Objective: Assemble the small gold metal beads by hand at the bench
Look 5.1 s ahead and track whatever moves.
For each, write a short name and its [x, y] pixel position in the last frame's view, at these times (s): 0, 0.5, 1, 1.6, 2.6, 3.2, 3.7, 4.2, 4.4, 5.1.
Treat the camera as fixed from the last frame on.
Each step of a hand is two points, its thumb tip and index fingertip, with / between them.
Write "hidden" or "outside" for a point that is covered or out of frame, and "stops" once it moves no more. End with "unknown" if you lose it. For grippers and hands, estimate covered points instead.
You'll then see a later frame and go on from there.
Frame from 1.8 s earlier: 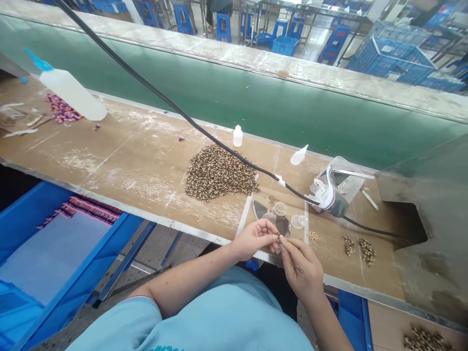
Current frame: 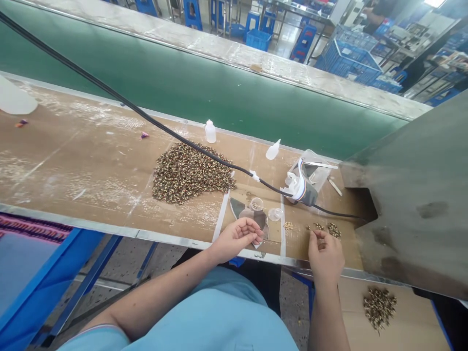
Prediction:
left hand: [262, 235]/[258, 231] [262, 235]/[258, 232] [262, 235]/[258, 232] [262, 235]/[259, 232] [263, 236]/[264, 236] [264, 236]/[260, 239] stops
right hand: [311, 230]/[311, 233] [295, 231]/[292, 231] [297, 232]/[295, 233] [298, 231]/[296, 234] [267, 235]/[265, 238] stops

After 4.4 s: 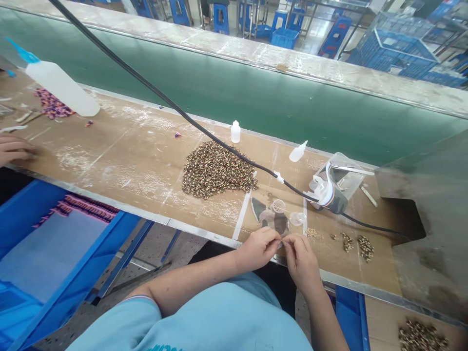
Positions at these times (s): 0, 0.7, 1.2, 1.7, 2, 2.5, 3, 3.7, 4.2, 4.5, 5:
small gold bead: hidden hidden hidden hidden hidden [249, 196] [281, 233] stops
left hand: [277, 242]/[282, 247] [279, 241]/[283, 244] [256, 211]/[261, 212] [243, 194]/[248, 195] [242, 194]/[248, 195] [248, 201]/[249, 202] [284, 236]/[280, 233] stops
right hand: [286, 242]/[283, 245] [286, 241]/[284, 244] [291, 239]/[289, 239] [291, 239]/[290, 240] [291, 239]/[289, 239] [298, 235]/[295, 238] [304, 232]/[302, 234] [309, 221]/[306, 224] stops

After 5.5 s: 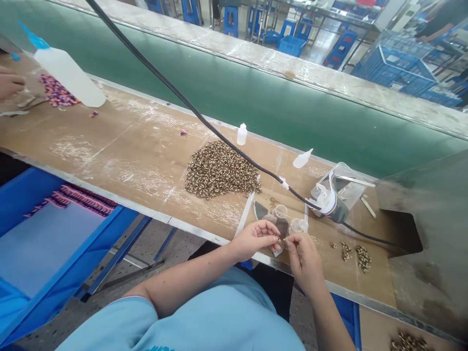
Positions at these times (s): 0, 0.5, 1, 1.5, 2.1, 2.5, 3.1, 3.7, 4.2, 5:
small gold bead: [280, 238] [280, 241] [280, 242] [281, 240] [282, 242] [282, 244] [313, 247] [330, 244] hidden hidden
left hand: [282, 239]/[277, 235] [283, 241]/[276, 238] [283, 244]/[275, 239] [283, 241]/[275, 237] [285, 242]/[277, 239] [286, 244]/[279, 242] [288, 246]/[282, 236] [287, 245]/[282, 236] [289, 244]/[283, 243] [286, 242]/[284, 245]
right hand: [288, 241]/[286, 245] [286, 241]/[284, 246] [285, 243]/[282, 246] [288, 248]/[281, 240] [286, 248]/[284, 242] [286, 252]/[283, 247] [316, 249]/[315, 251] [320, 247]/[318, 247] [313, 246]/[310, 247] [286, 247]/[282, 242]

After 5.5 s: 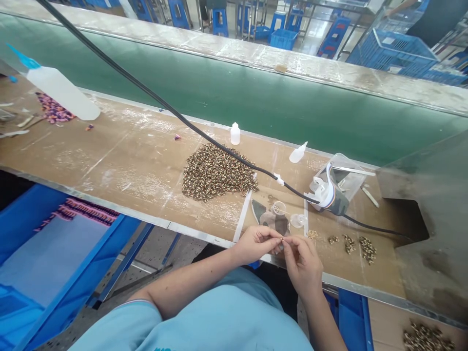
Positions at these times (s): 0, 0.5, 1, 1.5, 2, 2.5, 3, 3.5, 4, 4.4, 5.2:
small gold bead: hidden hidden hidden hidden hidden hidden [246, 198] [279, 236] stops
left hand: [285, 241]/[285, 242] [285, 239]/[285, 243] [278, 240]/[285, 241] [279, 239]/[286, 241] [274, 233]/[281, 234] [242, 198]/[247, 201] [245, 201]/[247, 204] [283, 240]/[279, 237] stops
right hand: [286, 243]/[283, 242] [285, 245]/[282, 240] [285, 243]/[281, 241] [287, 241]/[283, 241] [292, 241]/[289, 241] [311, 234]/[309, 239] [314, 230]/[312, 233] [310, 222]/[308, 225] [306, 217]/[307, 221] stops

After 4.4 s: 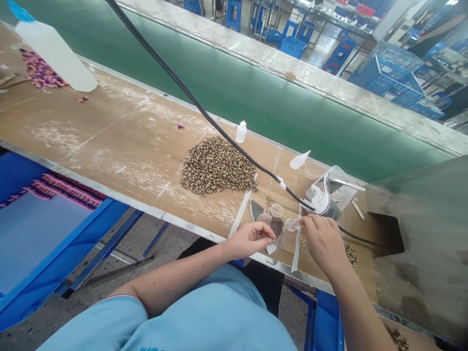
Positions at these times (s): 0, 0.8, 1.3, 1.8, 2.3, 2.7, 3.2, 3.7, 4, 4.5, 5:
right hand: [302, 223]/[301, 227] [303, 223]/[302, 227] [305, 227]/[303, 229] [286, 240]/[284, 244] [284, 241]/[282, 246] [282, 243]/[279, 247] [279, 242]/[276, 247] [278, 242]/[275, 245] [279, 244]/[275, 243] [278, 252]/[273, 239] [279, 252]/[277, 248]

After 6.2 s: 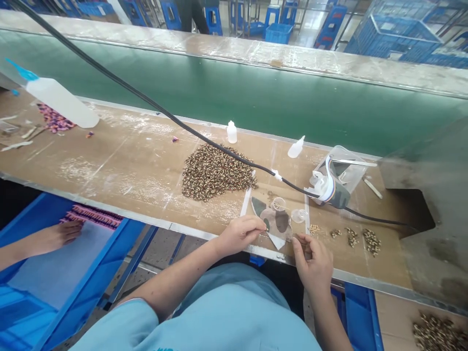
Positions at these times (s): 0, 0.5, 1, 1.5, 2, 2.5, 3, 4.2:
small white scrap: [277, 241] [277, 241] [267, 214] [258, 212] [261, 218] stops
left hand: [260, 230]/[267, 233] [264, 229]/[269, 232] [242, 219]/[248, 221] [247, 220]/[253, 222] [255, 219]/[261, 219] [253, 221]/[261, 220] [252, 217]/[257, 220] [252, 216]/[255, 220]
right hand: [293, 240]/[297, 237] [287, 238]/[290, 232] [259, 223]/[264, 215] [265, 217]/[263, 213] [265, 221]/[259, 212] stops

